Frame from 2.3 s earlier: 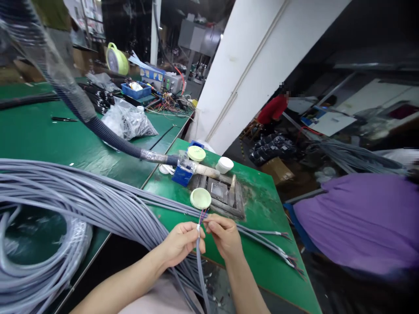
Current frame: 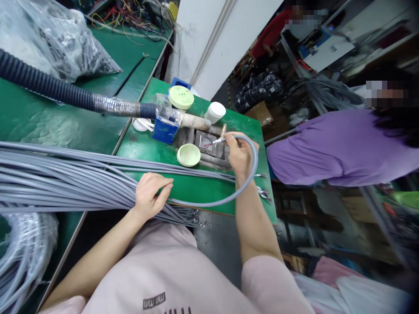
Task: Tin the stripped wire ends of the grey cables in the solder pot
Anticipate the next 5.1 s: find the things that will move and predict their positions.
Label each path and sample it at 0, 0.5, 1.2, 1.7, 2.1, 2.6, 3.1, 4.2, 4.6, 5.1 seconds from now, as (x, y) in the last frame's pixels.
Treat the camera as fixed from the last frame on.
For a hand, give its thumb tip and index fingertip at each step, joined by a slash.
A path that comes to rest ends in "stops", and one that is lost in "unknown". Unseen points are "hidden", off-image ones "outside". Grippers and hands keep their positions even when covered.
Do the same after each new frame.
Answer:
grey cable with stripped wire ends: (236, 194) (221, 181) (242, 204) (228, 255) (225, 258) (224, 257) (226, 253) (225, 250) (224, 249) (231, 231)
left hand: (169, 186)/(173, 183) (171, 185)/(176, 183) (173, 186)/(177, 183) (198, 206)/(201, 198) (199, 203)/(199, 207) (200, 198)/(196, 202) (199, 198)/(193, 201) (196, 193)/(192, 197) (195, 192)/(191, 196) (201, 196)/(199, 195)
right hand: (228, 134)/(223, 137) (226, 131)/(223, 133) (237, 143)/(229, 141) (212, 223)/(203, 223) (213, 225)/(208, 220) (200, 212)/(195, 184) (199, 205)/(191, 191) (196, 198)/(199, 205) (196, 195)/(199, 201) (208, 177)/(213, 182)

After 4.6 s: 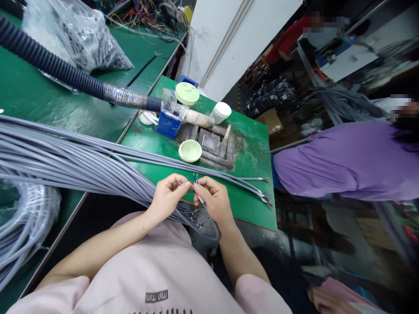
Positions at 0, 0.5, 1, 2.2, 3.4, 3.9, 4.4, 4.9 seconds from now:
grey cable with stripped wire ends: (215, 237) (224, 223) (225, 198) (228, 195) (250, 228) (197, 221) (197, 209) (198, 204)
left hand: (192, 182)/(187, 186) (197, 187)/(196, 186) (194, 188)/(196, 186) (194, 188)/(194, 186) (216, 227)/(214, 225) (195, 195)/(189, 200) (188, 188)/(184, 189) (187, 193)/(185, 193)
right hand: (192, 185)/(195, 191) (206, 169)/(210, 176) (217, 144)/(224, 150) (226, 143)/(228, 147) (289, 207)/(275, 192) (194, 221)/(188, 224) (196, 211)/(188, 215) (195, 206)/(188, 208)

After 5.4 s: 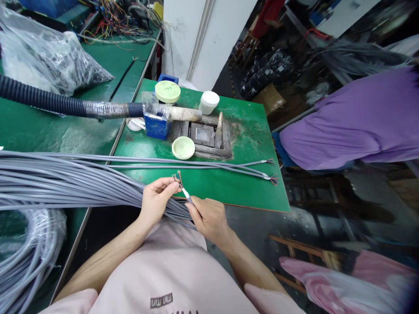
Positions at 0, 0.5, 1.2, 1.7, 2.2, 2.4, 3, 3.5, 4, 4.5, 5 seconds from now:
grey cable with stripped wire ends: (191, 201) (193, 200) (208, 219) (209, 218) (221, 196) (222, 195) (226, 184) (223, 183) (223, 191) (222, 193) (224, 184)
left hand: (179, 183)/(178, 182) (184, 183)/(181, 185) (196, 189)/(194, 193) (187, 180)/(186, 178) (179, 185)/(181, 181) (178, 185)/(180, 182) stops
right hand: (188, 204)/(188, 209) (191, 201)/(188, 207) (198, 189)/(197, 189) (191, 175)/(191, 180) (186, 147)/(188, 152) (184, 148)/(186, 152) (211, 135)/(213, 138) (210, 137)/(211, 139) (192, 143)/(198, 146) (189, 143)/(192, 148) (209, 136)/(212, 138)

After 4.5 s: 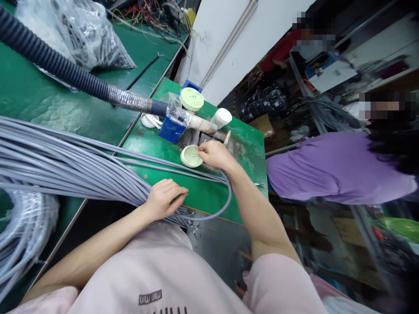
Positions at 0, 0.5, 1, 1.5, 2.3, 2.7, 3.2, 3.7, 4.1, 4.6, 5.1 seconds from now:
grey cable with stripped wire ends: (225, 208) (223, 198) (223, 197) (223, 234) (211, 237) (200, 242) (199, 238) (200, 236) (208, 230) (247, 215) (237, 206)
left hand: (185, 195)/(188, 192) (185, 193)/(189, 192) (185, 193)/(188, 191) (198, 189)/(196, 180) (202, 192)/(205, 193) (209, 219)/(209, 226) (203, 212)/(197, 216) (193, 196)/(194, 198) (193, 190)/(194, 195) outside unknown
right hand: (202, 153)/(203, 157) (218, 149)/(221, 152) (218, 150)/(222, 152) (198, 180)/(203, 189) (205, 200)/(201, 183) (196, 195)/(198, 201) (200, 193)/(201, 199) (211, 198)/(205, 196) (197, 206)/(191, 200) (216, 155)/(211, 154) (205, 149)/(201, 151)

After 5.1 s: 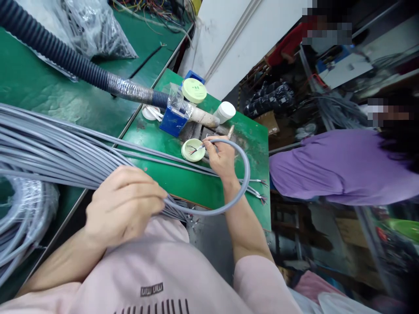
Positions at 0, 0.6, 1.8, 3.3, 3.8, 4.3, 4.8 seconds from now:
grey cable with stripped wire ends: (237, 200) (250, 195) (249, 226) (203, 242) (203, 241) (202, 240) (203, 236)
right hand: (206, 142)/(202, 144) (230, 134)/(224, 135) (238, 167)/(233, 158) (197, 212)/(190, 221) (196, 210)/(190, 220) (193, 209)/(187, 220) (195, 205)/(189, 216)

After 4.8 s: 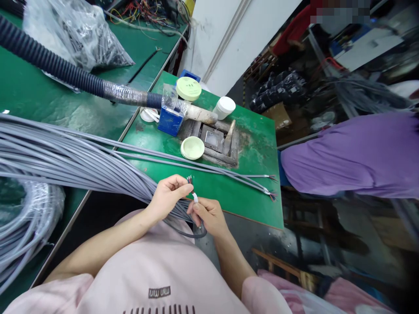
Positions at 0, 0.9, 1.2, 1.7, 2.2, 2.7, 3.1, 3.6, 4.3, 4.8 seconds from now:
grey cable with stripped wire ends: (200, 234) (205, 227) (205, 226) (207, 228) (208, 228) (202, 217) (203, 215) (206, 210) (215, 196) (223, 192)
left hand: (196, 185)/(187, 189) (195, 182)/(191, 182) (194, 181)/(189, 184) (192, 187)/(190, 190) (192, 180)/(189, 181) (191, 180)/(187, 183) (187, 176)/(189, 181) (189, 173)/(188, 176) (175, 172)/(179, 171) (175, 171)/(180, 171)
right hand: (193, 202)/(188, 214) (195, 184)/(195, 195) (194, 182)/(194, 192) (197, 178)/(197, 186) (193, 181)/(197, 189) (191, 185)/(192, 189) (199, 181)/(202, 189) (203, 172)/(199, 173) (197, 147)/(196, 152) (221, 138)/(222, 144)

